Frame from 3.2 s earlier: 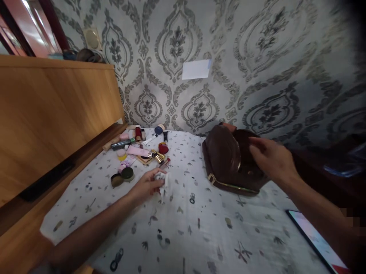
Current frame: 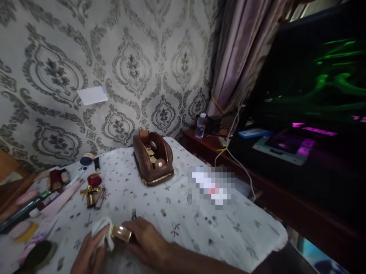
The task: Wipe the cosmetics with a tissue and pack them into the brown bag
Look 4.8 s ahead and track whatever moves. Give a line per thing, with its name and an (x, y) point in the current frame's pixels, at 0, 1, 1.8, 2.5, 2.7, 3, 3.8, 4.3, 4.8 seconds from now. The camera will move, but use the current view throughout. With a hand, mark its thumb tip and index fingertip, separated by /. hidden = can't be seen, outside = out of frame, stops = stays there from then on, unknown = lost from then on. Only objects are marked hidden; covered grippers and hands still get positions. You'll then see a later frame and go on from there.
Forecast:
white tissue: hidden (107, 218) (126, 229) (108, 224) (108, 221) (111, 226) (110, 231) (114, 230) (117, 227)
gold square compact with glitter lid: (121, 233) (119, 232) (110, 226) (116, 233) (113, 235) (111, 240) (121, 235) (123, 229) (121, 229)
right hand: (126, 248)/(119, 230) (123, 236)/(124, 228) (124, 235)/(123, 232) (124, 238)/(119, 212) (122, 234)/(118, 220) (123, 228)/(122, 222) (124, 232)/(123, 214) (128, 227)/(135, 213) (127, 225)/(129, 210)

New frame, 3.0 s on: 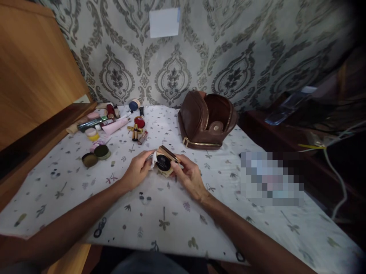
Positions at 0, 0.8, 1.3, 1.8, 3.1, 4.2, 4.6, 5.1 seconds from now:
left hand: (152, 159)/(159, 151) (153, 160)/(162, 151) (155, 163)/(162, 150) (154, 164)/(161, 153) (156, 162)/(156, 161) (156, 161)/(154, 166) (157, 164)/(147, 171) (155, 163)/(154, 168)
right hand: (171, 162)/(167, 158) (167, 167)/(168, 154) (171, 164)/(178, 158) (171, 163)/(173, 153) (171, 165)/(168, 157) (171, 170)/(171, 152) (169, 170)/(173, 154) (165, 188)/(171, 149)

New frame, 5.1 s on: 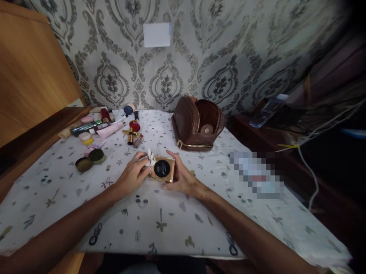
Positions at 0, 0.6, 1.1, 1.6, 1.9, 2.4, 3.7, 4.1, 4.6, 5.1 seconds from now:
white tissue: (150, 158) (151, 161) (165, 161) (172, 181) (168, 165) (149, 169) (152, 162) stops
left hand: (151, 165)/(150, 170) (150, 164)/(153, 160) (160, 167)/(167, 162) (162, 179)/(173, 185) (158, 167)/(169, 167) (149, 172)/(152, 170) (153, 164)/(155, 162) (154, 161)/(151, 158) (152, 160)/(151, 160) (153, 160)/(154, 162)
right hand: (162, 189)/(166, 151) (160, 188)/(166, 159) (160, 188)/(164, 153) (163, 187)/(165, 151) (162, 186)/(164, 154) (160, 183)/(165, 154) (164, 181)/(169, 148) (169, 171)/(162, 161) (162, 182)/(164, 154) (162, 184)/(168, 149)

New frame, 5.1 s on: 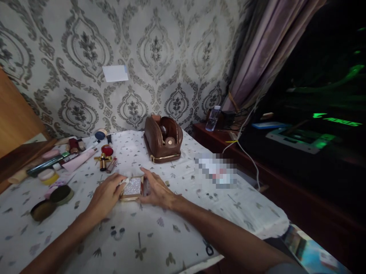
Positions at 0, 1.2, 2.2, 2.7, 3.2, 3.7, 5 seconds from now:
white tissue: (122, 185) (143, 191) (129, 183) (123, 180) (129, 202) (143, 196) (122, 187)
gold square compact with glitter lid: (133, 187) (145, 185) (135, 187) (132, 188) (131, 187) (133, 184) (133, 188)
left hand: (125, 182)/(128, 183) (138, 190)/(146, 195) (131, 180)/(136, 181) (121, 188)/(127, 185) (114, 216)/(134, 201) (125, 205)/(144, 197) (125, 185)/(128, 182)
right hand: (138, 204)/(140, 167) (138, 206)/(143, 161) (137, 204)/(143, 162) (138, 202)/(142, 163) (138, 202)/(140, 164) (139, 204)/(137, 172) (136, 204)/(139, 177)

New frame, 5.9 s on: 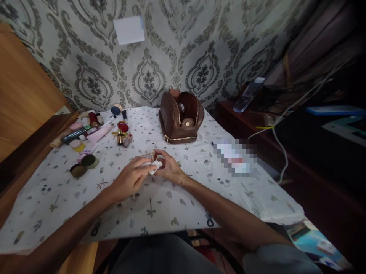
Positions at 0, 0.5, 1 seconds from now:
white tissue: (154, 166) (137, 161) (132, 157)
left hand: (146, 170)/(158, 167) (135, 165)/(139, 163) (135, 157)/(135, 154)
right hand: (151, 175)/(152, 152) (157, 163)/(158, 145) (154, 163)/(153, 143)

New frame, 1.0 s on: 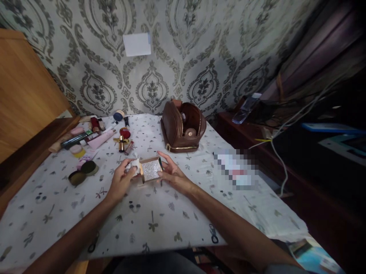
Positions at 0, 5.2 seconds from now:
gold square compact with glitter lid: (151, 169) (181, 119)
right hand: (157, 173)/(156, 152) (187, 129)/(182, 126)

